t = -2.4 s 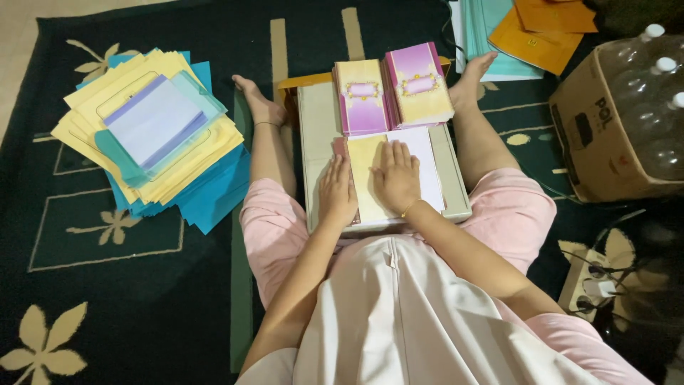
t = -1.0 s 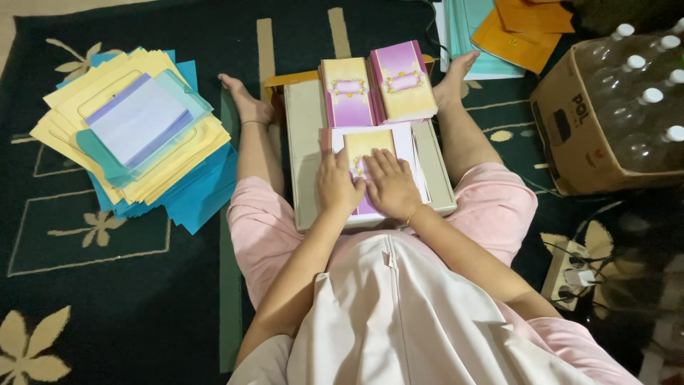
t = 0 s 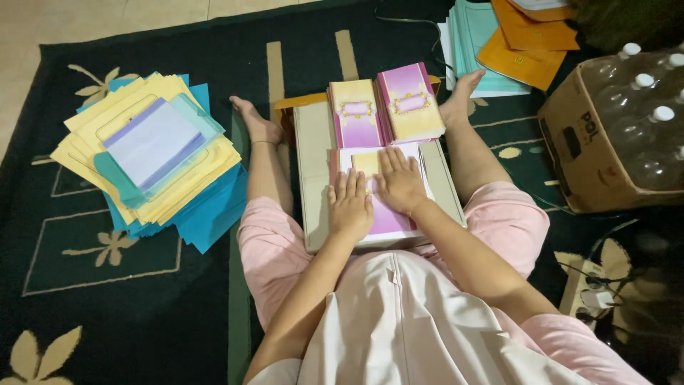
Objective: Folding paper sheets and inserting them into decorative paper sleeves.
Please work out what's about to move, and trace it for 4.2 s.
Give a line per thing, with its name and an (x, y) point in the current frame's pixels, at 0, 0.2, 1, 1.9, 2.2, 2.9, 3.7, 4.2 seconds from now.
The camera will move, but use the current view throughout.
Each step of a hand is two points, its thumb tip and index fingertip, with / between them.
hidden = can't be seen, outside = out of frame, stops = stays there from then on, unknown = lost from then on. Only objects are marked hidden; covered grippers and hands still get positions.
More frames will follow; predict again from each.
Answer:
left hand: (368, 197)/(361, 176) (367, 199)/(360, 176) (372, 180)/(368, 157) (380, 221)/(375, 192) (364, 193)/(356, 169) (373, 181)/(363, 158) (380, 218)/(366, 190) (371, 207)/(365, 200)
right hand: (377, 174)/(382, 153) (383, 201)/(387, 176) stops

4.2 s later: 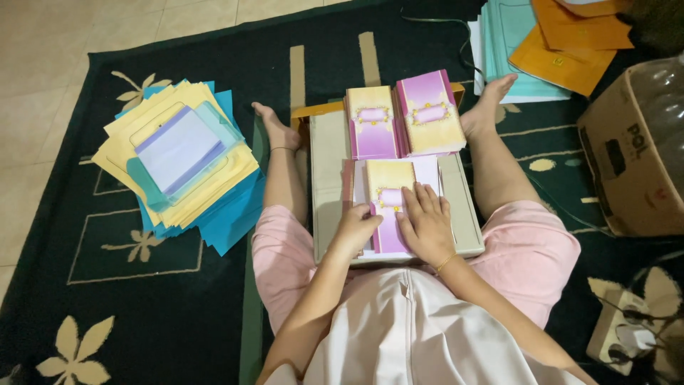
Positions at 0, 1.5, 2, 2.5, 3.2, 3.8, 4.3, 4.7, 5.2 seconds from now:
yellow and pink folded paper card: (391, 205) (368, 123) hidden hidden hidden hidden hidden hidden hidden
stack of yellow and pink folded cards: (372, 122) (372, 122) (373, 123) (358, 132) (382, 192) (360, 121) (361, 117) (351, 112) (351, 112)
left hand: (385, 219)/(380, 212) (357, 174)/(326, 155) (244, 105)/(267, 119) (346, 166)/(340, 158) (367, 210)/(352, 187) (237, 91)/(261, 90) (235, 92)/(260, 113) (230, 95)/(256, 112) (219, 95)/(246, 111)
right hand: (399, 216)/(405, 190) (420, 209)/(427, 189) (419, 209)/(425, 192) (403, 200)/(415, 170) (399, 211)/(411, 168) (400, 200)/(405, 176) (397, 200)/(398, 180) (395, 198)/(397, 179) (412, 160)/(424, 143)

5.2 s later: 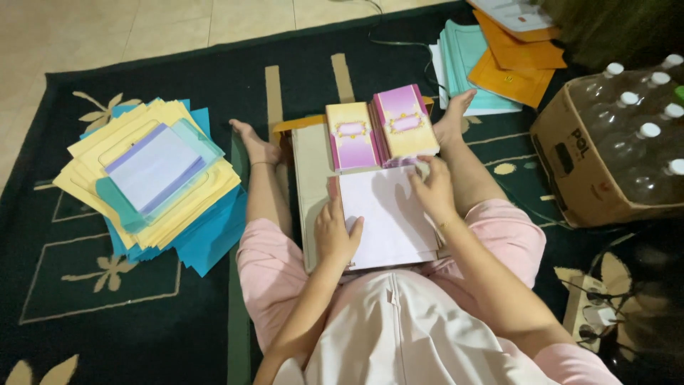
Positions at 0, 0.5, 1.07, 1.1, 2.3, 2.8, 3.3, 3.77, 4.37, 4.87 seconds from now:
left hand: (222, 117)/(243, 133) (229, 121)/(247, 138) (224, 111)/(243, 129) (224, 111)/(242, 129) (362, 217)/(348, 195) (359, 216)/(348, 194) unknown
right hand: (408, 174)/(418, 159) (411, 128)/(431, 120) (407, 125)/(421, 116) (408, 124)/(422, 115) (369, 204)/(369, 181) (364, 205)/(363, 182) (377, 223)/(376, 199) (380, 223)/(381, 198) (371, 220)/(371, 194) (394, 195)/(404, 175)

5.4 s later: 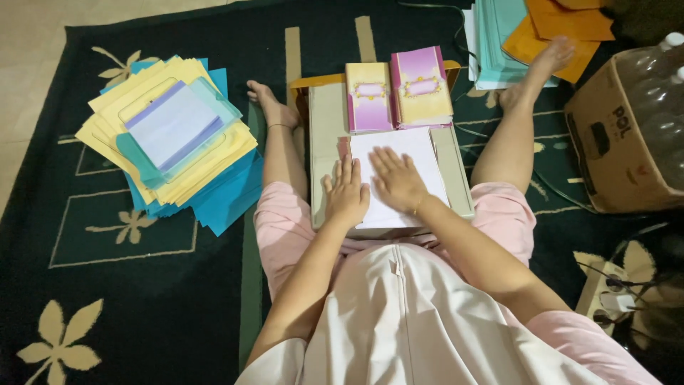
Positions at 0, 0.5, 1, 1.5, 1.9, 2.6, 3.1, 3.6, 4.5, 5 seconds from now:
left hand: (365, 186)/(356, 162) (368, 185)/(358, 162) (368, 186)/(361, 162) (372, 187)/(359, 160) (380, 192)/(361, 161) (370, 187)/(368, 165) (369, 185)/(367, 163) (369, 185)/(367, 163) (379, 182)/(365, 178) (367, 174)/(364, 163)
right hand: (374, 178)/(374, 154) (389, 188)/(396, 165) (390, 172)/(403, 150) (413, 186)/(445, 161) (416, 166)/(407, 157) (385, 157)/(393, 136) (378, 164)/(384, 141) (373, 173)/(379, 150) (413, 148)/(412, 144) (409, 159)/(403, 146)

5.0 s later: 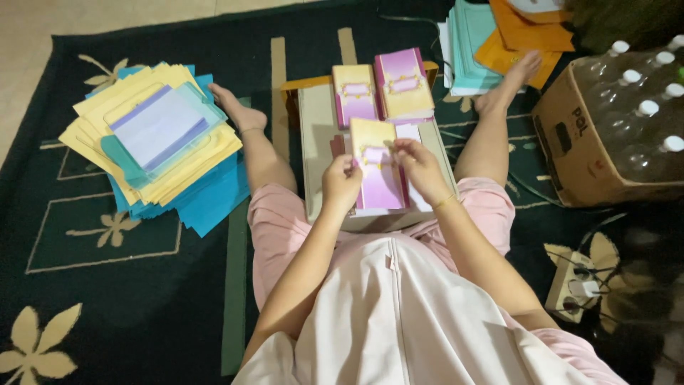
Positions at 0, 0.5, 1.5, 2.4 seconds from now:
white sheet with yellow and pink printed side: (376, 164) (368, 175) stops
left hand: (358, 170)/(355, 160) (384, 165)/(376, 146) (374, 175)/(369, 153) (363, 157)/(353, 137)
right hand: (398, 155)/(392, 143) (383, 179)/(382, 158) stops

